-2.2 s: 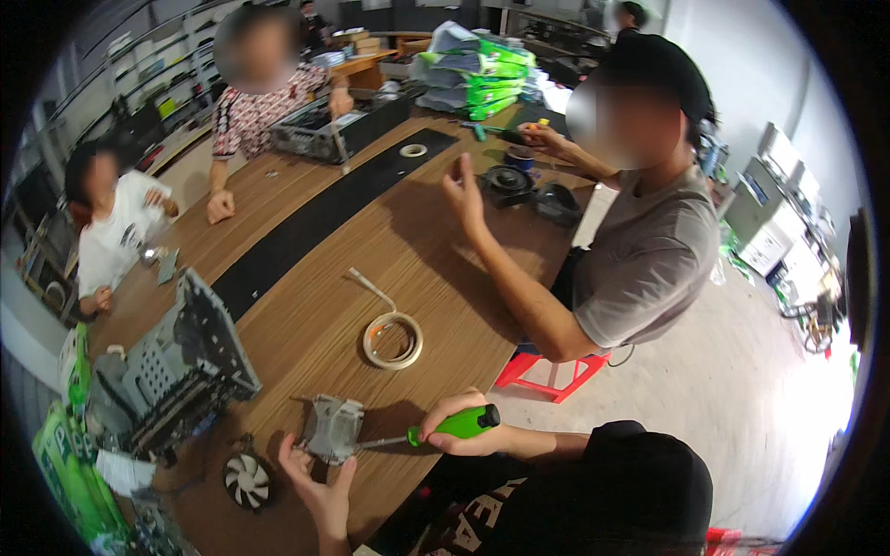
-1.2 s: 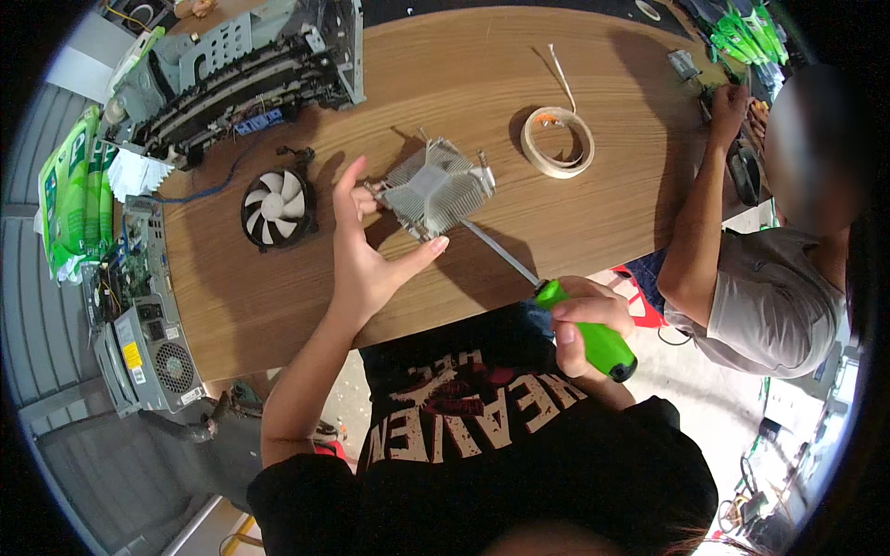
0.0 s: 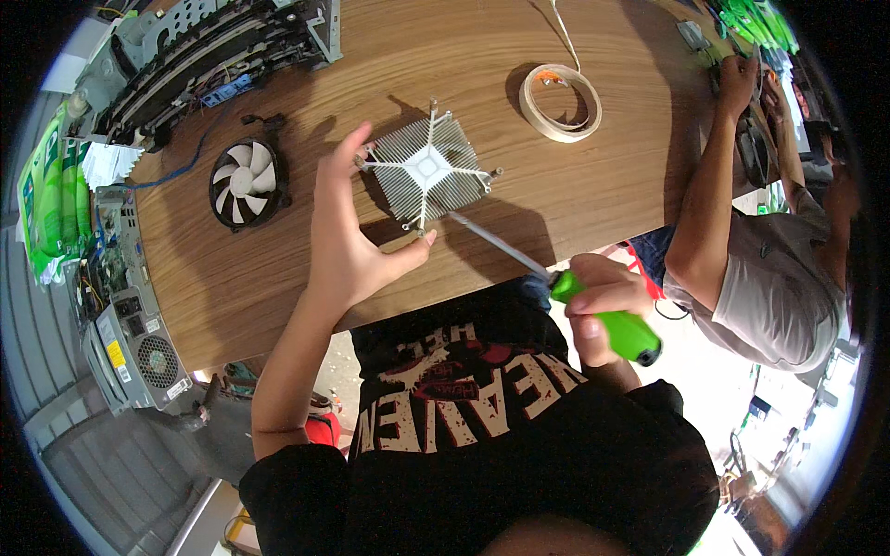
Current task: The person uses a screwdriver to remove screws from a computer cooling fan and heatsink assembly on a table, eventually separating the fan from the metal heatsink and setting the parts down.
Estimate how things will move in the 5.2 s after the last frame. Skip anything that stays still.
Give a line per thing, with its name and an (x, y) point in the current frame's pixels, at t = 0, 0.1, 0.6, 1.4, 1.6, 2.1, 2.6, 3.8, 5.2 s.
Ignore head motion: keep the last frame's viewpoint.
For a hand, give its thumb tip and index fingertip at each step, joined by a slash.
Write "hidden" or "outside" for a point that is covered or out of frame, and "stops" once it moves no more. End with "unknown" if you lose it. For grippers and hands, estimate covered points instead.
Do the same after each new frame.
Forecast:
silver finned heatsink: (427, 168) (426, 173) (407, 187) (407, 194) (409, 194) (410, 194) (411, 195) (416, 163) (427, 161)
green-handled screwdriver: (567, 289) (608, 251) (579, 209) (573, 216) (584, 209) (576, 244) (582, 246) (562, 258) (564, 276)
left hand: (421, 226)/(369, 126) (410, 231)/(379, 129) (363, 223)/(353, 121) (360, 223)/(352, 123) (361, 222)/(355, 126) (361, 223)/(358, 130) (364, 221)/(362, 130) (395, 219)/(362, 145) (409, 218)/(324, 128)
right hand: (575, 320)/(582, 301) (635, 286)/(637, 251) (612, 187)/(602, 188) (614, 195)/(605, 193) (624, 205)/(608, 194) (615, 251)/(616, 225) (608, 257)/(619, 228) (569, 311)/(593, 267) (583, 323)/(584, 288)

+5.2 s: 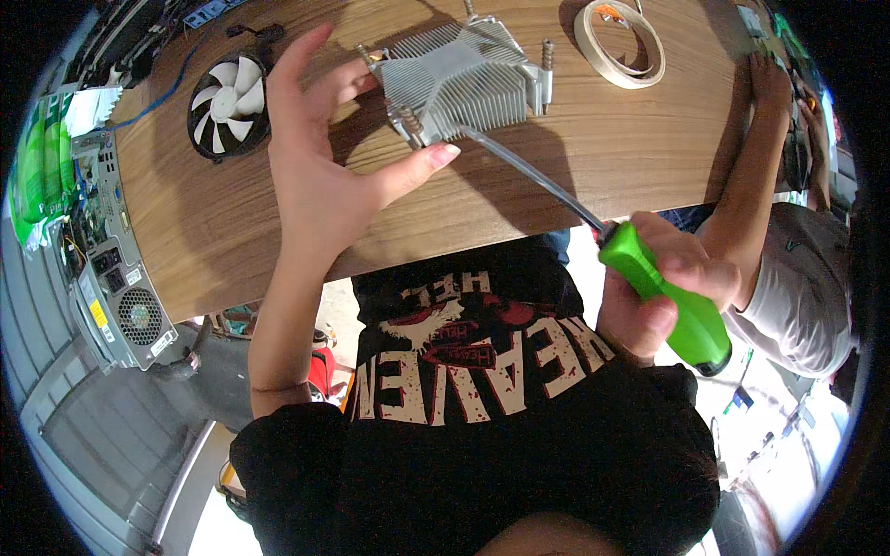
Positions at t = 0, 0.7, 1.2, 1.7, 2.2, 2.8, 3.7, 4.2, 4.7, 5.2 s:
silver finned heatsink: (459, 81) (456, 74) (456, 72) (455, 72) (456, 73) (455, 72) (458, 75) (459, 75) (472, 90) (415, 128)
green-handled screwdriver: (624, 249) (612, 254) (639, 239) (637, 235) (640, 236) (655, 225) (652, 220) (647, 213) (668, 241) (647, 207)
left hand: (429, 148)/(326, 34) (425, 139)/(329, 32) (438, 136)/(326, 35) (431, 139)/(330, 33) (440, 136)/(335, 39) (439, 138)/(329, 35) (439, 148)/(331, 37) (440, 150)/(335, 37) (452, 166)/(352, 41) (424, 178)/(325, 48)
right hand: (640, 311)/(644, 267) (620, 311)/(644, 270) (633, 304)/(671, 265) (623, 301)/(671, 262) (625, 299)/(677, 250) (700, 281)/(724, 224) (689, 274)/(700, 227) (693, 248)/(675, 212) (712, 301)/(710, 242) (684, 296)/(708, 210)

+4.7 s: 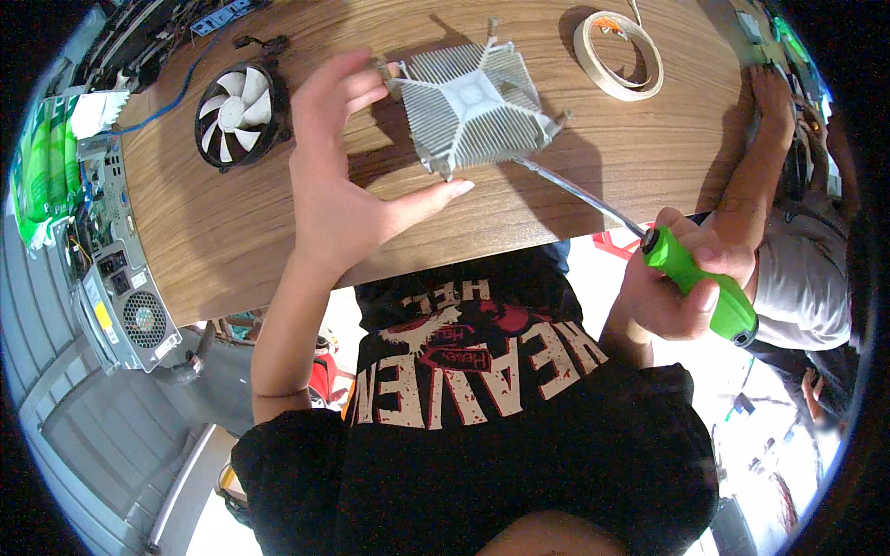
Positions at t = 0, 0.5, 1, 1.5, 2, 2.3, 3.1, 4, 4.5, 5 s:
silver finned heatsink: (474, 104) (417, 142) (418, 170) (422, 164) (418, 161) (413, 161) (404, 160) stops
green-handled screwdriver: (663, 252) (641, 220) (625, 158) (665, 235) (610, 210) (638, 325) (702, 258) (625, 166) (619, 181) (631, 171)
left hand: (455, 178)/(359, 56) (428, 190)/(334, 65) (465, 210)/(400, 80) (465, 210)/(392, 69) (479, 223)/(381, 55) (474, 215)/(379, 66) (323, 199)/(241, 21) unknown
right hand: (706, 309)/(705, 252) (676, 305)/(700, 221) (729, 224)/(704, 99) (755, 351)/(740, 158) (693, 309)/(688, 165) (716, 395)/(732, 274) (737, 331)/(745, 267) (627, 181)/(643, 171) (600, 197)/(635, 195) (608, 191)/(644, 185)

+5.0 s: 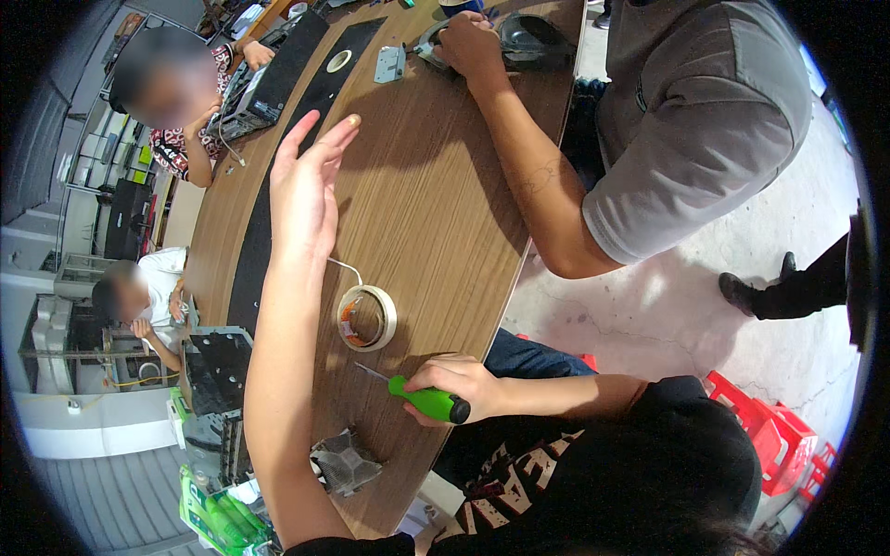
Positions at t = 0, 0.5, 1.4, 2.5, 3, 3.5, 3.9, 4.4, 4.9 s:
green-handled screwdriver: (406, 389) (407, 390) (408, 390) (411, 391) (416, 395) (414, 396) (411, 391) (425, 387) (421, 385)
left hand: (338, 142)/(319, 116) (419, 171)/(388, 90) (356, 271)/(385, 220) (368, 314)/(358, 280) (353, 315)/(369, 283) (378, 314)/(376, 284) (296, 374)/(297, 340) (388, 477)/(326, 491) (362, 461)/(314, 479)
right hand: (412, 407)/(414, 389) (412, 410)/(411, 387) (414, 409)/(414, 390) (414, 403)/(412, 388) (413, 403)/(410, 391) (415, 404)/(413, 392) (417, 402)/(416, 387) (435, 400)/(432, 382) (424, 394)/(427, 375)

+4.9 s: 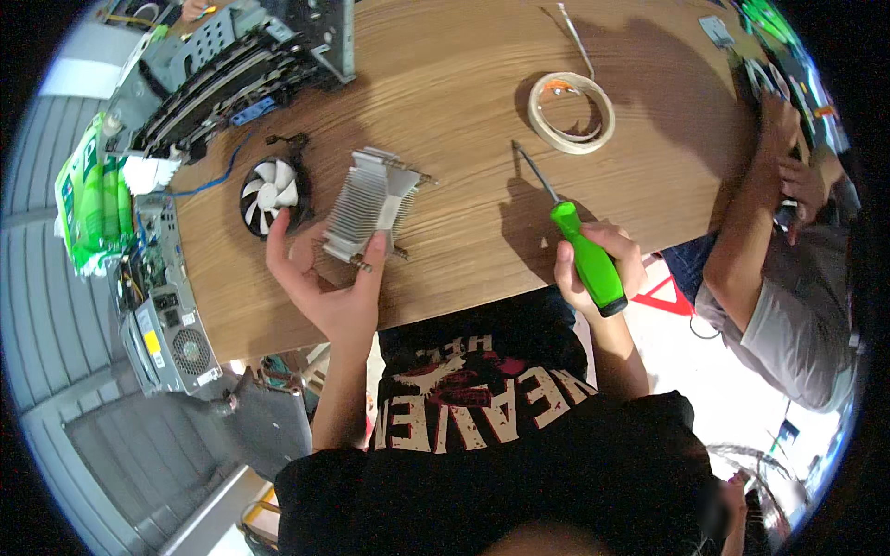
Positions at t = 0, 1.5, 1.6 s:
silver finned heatsink: (371, 207) (383, 248) (383, 248)
left hand: (378, 236)/(283, 212) (335, 238)/(331, 201) (340, 237)/(325, 203)

